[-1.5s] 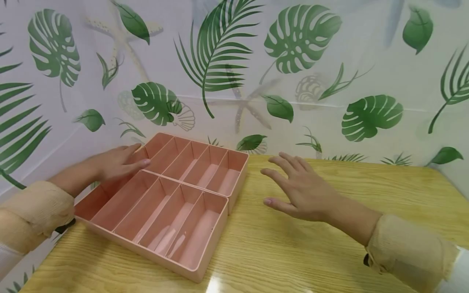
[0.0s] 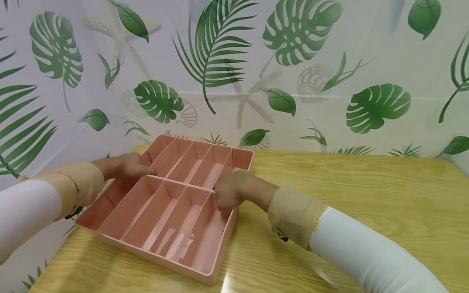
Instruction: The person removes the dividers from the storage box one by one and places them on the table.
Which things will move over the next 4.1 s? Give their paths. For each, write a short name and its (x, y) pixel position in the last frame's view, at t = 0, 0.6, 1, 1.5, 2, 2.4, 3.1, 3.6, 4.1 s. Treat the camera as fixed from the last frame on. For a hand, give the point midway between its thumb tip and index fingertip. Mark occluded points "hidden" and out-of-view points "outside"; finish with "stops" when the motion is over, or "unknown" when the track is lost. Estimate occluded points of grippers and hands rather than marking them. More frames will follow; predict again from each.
pink storage box: (174, 199) (196, 206) (231, 211) (268, 217) (287, 224) stops
short pink divider: (224, 167) (244, 172) (275, 174) (309, 181) (323, 183) (323, 184) (322, 184) (324, 187) (326, 190)
long pink divider: (193, 228) (227, 236) (268, 244) (320, 252) (345, 257) (346, 259) (344, 258) stops
long pink divider: (166, 219) (197, 230) (236, 237) (283, 247) (308, 255) (309, 256) (307, 255) stops
short pink divider: (201, 164) (220, 170) (249, 172) (282, 178) (295, 183) stops
long pink divider: (142, 211) (168, 224) (205, 230) (249, 242) (272, 252) stops
left hand: (164, 171) (177, 179) (202, 183) (225, 189) (234, 199) (241, 199) (238, 202) stops
right hand: (235, 199) (257, 201) (288, 205) (325, 212) (340, 216) (341, 217) (341, 217) (320, 165) (316, 174)

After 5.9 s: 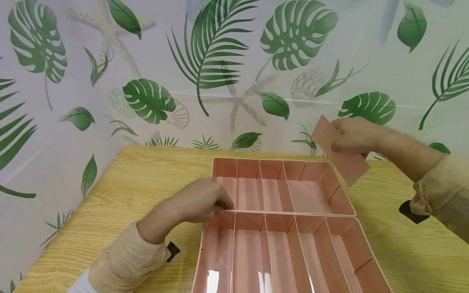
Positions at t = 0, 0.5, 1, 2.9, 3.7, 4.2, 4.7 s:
short pink divider: (340, 151) (351, 145) (356, 165) hidden (358, 167) stops
right hand: (332, 143) (360, 147) (358, 166) unknown

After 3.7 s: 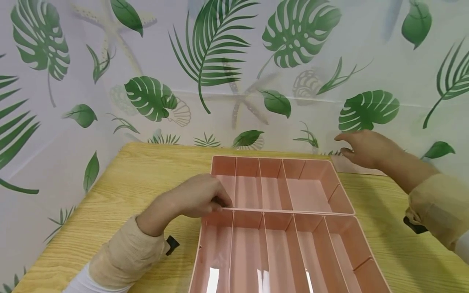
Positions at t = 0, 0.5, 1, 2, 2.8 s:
long pink divider: (335, 256) (335, 256) (335, 256) (338, 260) (348, 253)
right hand: (336, 147) (322, 195) (331, 250) (322, 258) (341, 245)

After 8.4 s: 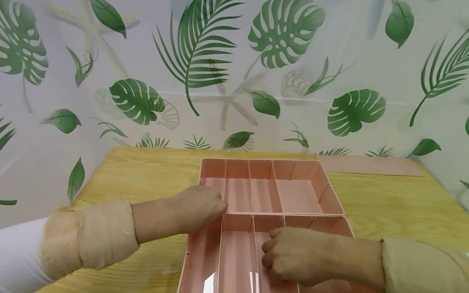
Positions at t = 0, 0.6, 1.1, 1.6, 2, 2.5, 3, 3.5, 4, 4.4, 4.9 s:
long pink divider: (292, 257) (309, 243) (337, 175) (352, 168) (352, 174) (351, 186) (351, 184) (354, 183) stops
right hand: (293, 259) (306, 235) (339, 168) (357, 168) (356, 173) (348, 187) (343, 184) (340, 169) (307, 159) (282, 176) (272, 188)

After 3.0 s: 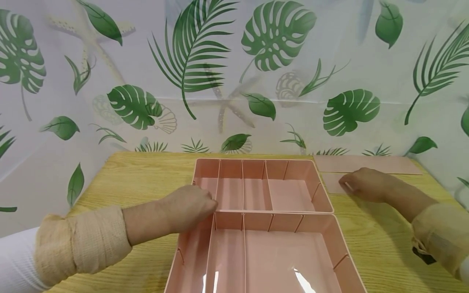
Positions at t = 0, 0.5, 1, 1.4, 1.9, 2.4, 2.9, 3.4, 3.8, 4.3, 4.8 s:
short pink divider: (269, 184) (269, 184) (269, 184) (269, 184) (268, 186) (268, 185) (270, 170) (322, 156) (384, 169) (403, 178) (403, 185)
right hand: (341, 184) (337, 168) (303, 160) (279, 177) (270, 189) (273, 196) (276, 181) (322, 151) (382, 158) (406, 176) (402, 181)

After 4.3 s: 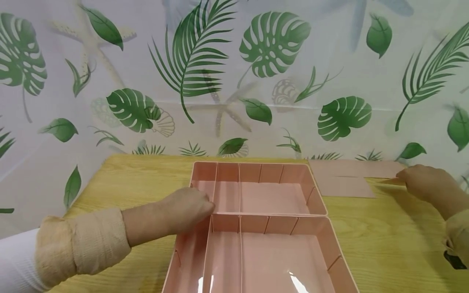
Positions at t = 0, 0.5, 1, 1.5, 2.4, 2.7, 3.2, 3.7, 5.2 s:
long pink divider: (242, 256) (242, 256) (242, 256) (242, 256) (242, 256) (241, 262) (238, 260) (241, 243) (352, 211)
right hand: (397, 180) (395, 185) (384, 184) (380, 175) (252, 246) (249, 257) (246, 266) (252, 247) (347, 208)

